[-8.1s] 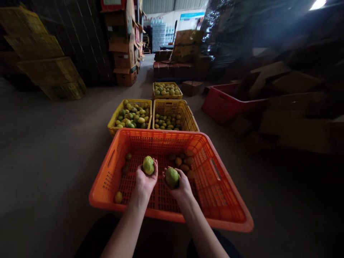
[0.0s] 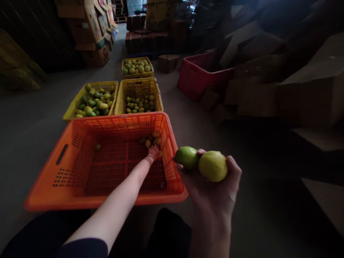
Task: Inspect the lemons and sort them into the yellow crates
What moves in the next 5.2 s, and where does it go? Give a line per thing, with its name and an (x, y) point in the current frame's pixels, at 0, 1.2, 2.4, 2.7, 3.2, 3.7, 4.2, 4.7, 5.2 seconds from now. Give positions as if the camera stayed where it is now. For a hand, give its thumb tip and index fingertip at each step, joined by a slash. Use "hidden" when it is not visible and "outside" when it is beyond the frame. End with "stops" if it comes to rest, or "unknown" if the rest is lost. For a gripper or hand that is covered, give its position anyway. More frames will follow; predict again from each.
yellow lemon: (213, 166) (174, 146) (123, 152) (126, 153) (117, 150) (116, 150) (121, 147) (110, 144) (105, 143)
oval green lemon: (187, 158) (160, 145) (119, 151) (122, 149) (80, 152) stops
large green-yellow lemon: hidden (124, 139) (103, 148) (104, 148) (102, 147) (99, 147) (99, 143) (91, 149) (89, 148)
left hand: (165, 151)/(163, 147) (123, 132)/(131, 140) (101, 141)/(107, 143) (103, 141)/(110, 144) (98, 141)/(104, 137) (94, 138)/(106, 136) (93, 140)/(104, 137) (86, 139)/(97, 138) (86, 140)/(90, 137)
right hand: (228, 154)/(213, 156) (180, 134)/(174, 138) (121, 142)/(116, 143) (125, 142)/(123, 143) (118, 141)/(119, 142) (116, 140)/(116, 138) (123, 140)/(122, 140) (110, 139)/(114, 137) (102, 142)/(110, 141)

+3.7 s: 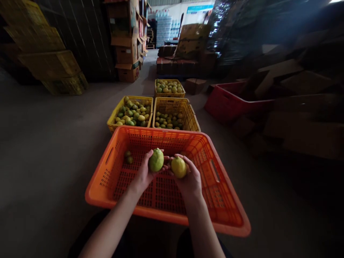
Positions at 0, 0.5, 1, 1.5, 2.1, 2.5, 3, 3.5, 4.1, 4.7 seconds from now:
yellow lemon: (178, 167) (176, 164) (173, 160) (168, 158) (167, 157) (166, 155) (157, 152) (148, 146) (153, 147) (155, 152)
large green-yellow lemon: (156, 160) (152, 155) (152, 161) (149, 159) (155, 162) (157, 161) (174, 157) (170, 152) (170, 152) (172, 155)
left hand: (153, 150)/(162, 150) (148, 151)/(157, 150) (149, 150)/(157, 151) (146, 151)/(152, 149) (150, 153)/(157, 145) (151, 153)/(160, 149) (159, 152)/(156, 148) (156, 152)/(146, 143) (153, 148)/(153, 145) (150, 146)/(157, 145)
right hand: (181, 158)/(177, 155) (179, 158)/(179, 158) (176, 156)/(174, 153) (170, 157)/(168, 156) (164, 158)/(167, 149) (149, 167)/(158, 154) (165, 160)/(174, 150) (163, 155)/(171, 148) (172, 155)/(172, 149) unknown

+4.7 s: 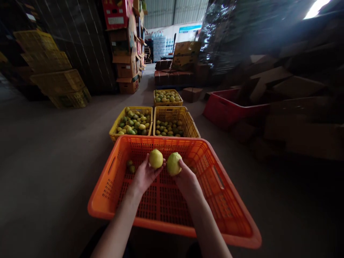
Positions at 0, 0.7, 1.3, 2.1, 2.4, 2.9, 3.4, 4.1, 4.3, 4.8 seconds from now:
left hand: (151, 154)/(158, 153) (149, 156)/(161, 158) (162, 162)/(151, 152) (155, 155)/(156, 155) (153, 156)/(155, 153) (156, 155)/(155, 154) (153, 155)/(155, 154) (153, 154)/(157, 156) (159, 159)/(153, 152) (153, 154)/(154, 155)

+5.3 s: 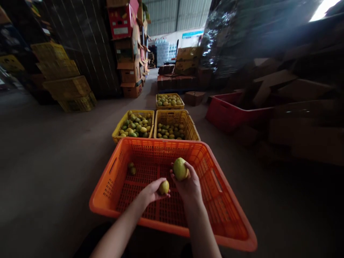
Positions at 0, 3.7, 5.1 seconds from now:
large green-yellow lemon: (180, 169) (265, 178) hidden
left hand: (166, 177)/(169, 184) (164, 203)/(162, 200) (141, 141)/(152, 144)
right hand: (183, 162)/(180, 161) (277, 173)/(263, 168) unknown

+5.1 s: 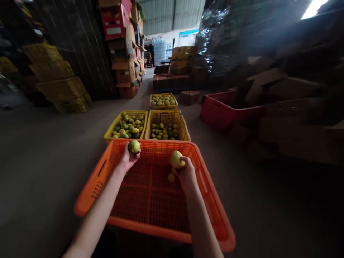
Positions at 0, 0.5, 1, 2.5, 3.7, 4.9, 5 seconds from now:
large green-yellow lemon: hidden (150, 159) (154, 158) (153, 161) (154, 162) (157, 157) (155, 157)
green lemon with pale side: (134, 147) (130, 153) (128, 153) (135, 157) (138, 160) (132, 157) (132, 156)
left hand: (129, 142)/(139, 146) (126, 149)/(130, 152) (124, 153)/(128, 149) (132, 152)/(136, 154) (133, 158)/(139, 151) (139, 160)/(127, 152) (140, 161)/(129, 152)

